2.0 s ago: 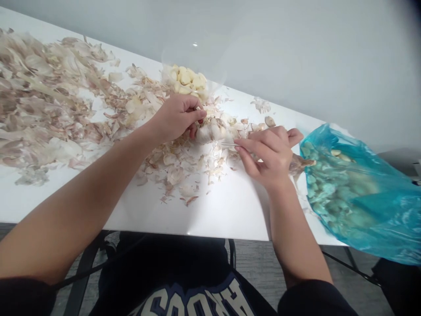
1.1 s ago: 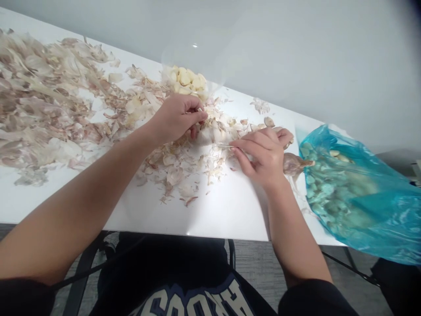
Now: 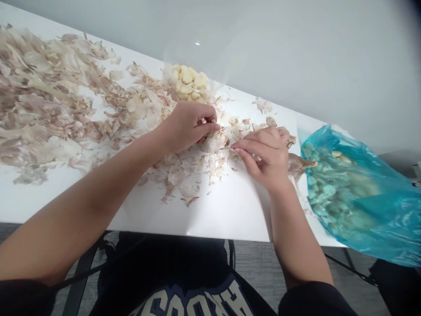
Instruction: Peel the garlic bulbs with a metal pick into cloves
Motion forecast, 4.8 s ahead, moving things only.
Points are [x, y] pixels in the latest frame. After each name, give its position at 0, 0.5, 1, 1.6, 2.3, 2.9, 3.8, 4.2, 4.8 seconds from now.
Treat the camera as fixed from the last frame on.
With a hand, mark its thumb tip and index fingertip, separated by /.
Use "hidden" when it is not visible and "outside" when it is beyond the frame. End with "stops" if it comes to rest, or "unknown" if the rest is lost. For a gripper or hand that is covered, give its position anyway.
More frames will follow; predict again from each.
white garlic bulb: [214, 141] [212, 142] [213, 142] [212, 138] [214, 137] [214, 132] stops
thin metal pick: [227, 147] [227, 142] [230, 149] [235, 154] [226, 150] [230, 141] [231, 137] [245, 132] [233, 140]
left hand: [218, 127]/[211, 133] [219, 127]/[212, 133] [218, 127]/[211, 133] [215, 123]/[209, 130] [211, 120]/[209, 128] [206, 115]/[204, 124] [207, 117]/[205, 127] unknown
right hand: [236, 148]/[231, 149] [236, 147]/[231, 143] [238, 148]/[234, 150] [242, 154]/[240, 155] [235, 150]/[230, 151] [237, 144]/[235, 143] [237, 138]/[236, 143] [252, 137]/[248, 139] [239, 141]/[238, 143]

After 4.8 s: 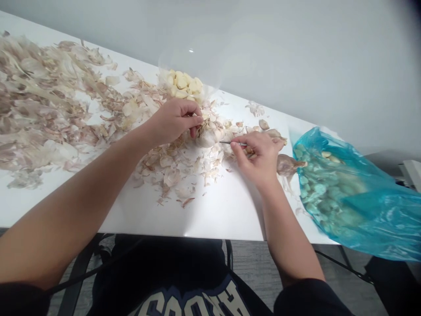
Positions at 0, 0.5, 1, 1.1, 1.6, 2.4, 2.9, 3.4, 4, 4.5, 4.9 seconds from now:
thin metal pick: [227, 142] [224, 143] [223, 145] [228, 138] [231, 136] [232, 141] [235, 139] [228, 143] stops
right hand: [232, 144]/[232, 145] [230, 144]/[229, 146] [231, 147]/[229, 146] [236, 143]/[233, 141] [237, 139]/[233, 138] [239, 142]/[237, 145] [242, 141]/[240, 141] [235, 144]/[233, 144] [238, 143]/[235, 138] stops

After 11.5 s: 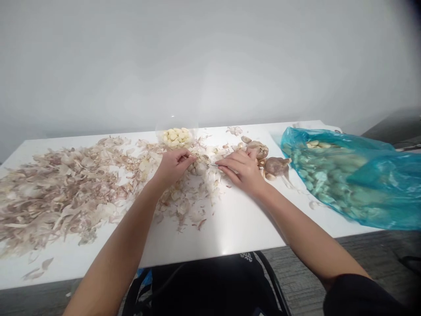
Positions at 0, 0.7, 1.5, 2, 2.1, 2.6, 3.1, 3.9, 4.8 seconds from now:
thin metal pick: [212, 164] [210, 166] [207, 167] [205, 168] [206, 169] [210, 171] [207, 168] [206, 171] [212, 178]
right hand: [220, 166]/[217, 164] [216, 168]/[212, 167] [214, 168]/[211, 168] [213, 171]/[209, 169] [213, 170]/[209, 169] [214, 171]/[211, 172] [213, 168]/[211, 169] [214, 173]/[211, 172] [216, 176]/[217, 179]

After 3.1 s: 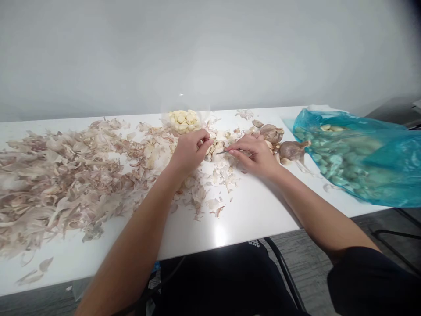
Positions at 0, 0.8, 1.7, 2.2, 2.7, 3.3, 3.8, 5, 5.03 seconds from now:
thin metal pick: [222, 152] [221, 155] [227, 163] [222, 153] [226, 164] [223, 163] [222, 162] [226, 157] [226, 158]
left hand: [210, 141]/[207, 148] [210, 142]/[207, 148] [207, 140]/[205, 147] [210, 142]/[206, 149] [211, 142]/[206, 149] [211, 142]/[206, 148] [212, 146]/[210, 145] [201, 139]/[198, 143] [201, 139]/[198, 143]
right hand: [230, 152]/[225, 154] [231, 156]/[226, 156] [233, 160]/[231, 164] [231, 154]/[226, 154] [232, 161]/[229, 165] [232, 162]/[227, 161] [231, 162]/[227, 160] [232, 155]/[231, 159] [233, 156]/[231, 160]

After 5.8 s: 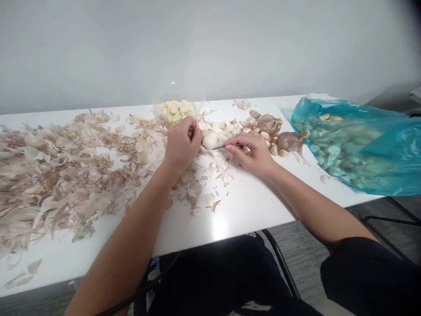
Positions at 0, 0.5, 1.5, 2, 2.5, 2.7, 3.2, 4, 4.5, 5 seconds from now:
thin metal pick: [219, 147] [209, 157] [216, 148] [223, 145] [223, 142] [220, 144] [217, 148] [220, 151] [224, 148] [223, 143]
left hand: [196, 132]/[194, 136] [190, 130]/[188, 135] [193, 131]/[191, 135] [197, 131]/[195, 136] [191, 125]/[190, 131] [195, 129]/[195, 135] [204, 135]/[203, 142] [206, 137]/[207, 145] [200, 131]/[201, 136] [208, 134]/[210, 138]
right hand: [225, 147]/[223, 150] [220, 159]/[218, 158] [224, 149]/[220, 151] [229, 144]/[226, 147] [231, 145]/[229, 146] [230, 145]/[226, 144] [226, 148]/[220, 148] [226, 150]/[223, 150] [231, 147]/[228, 148] [232, 143]/[229, 142]

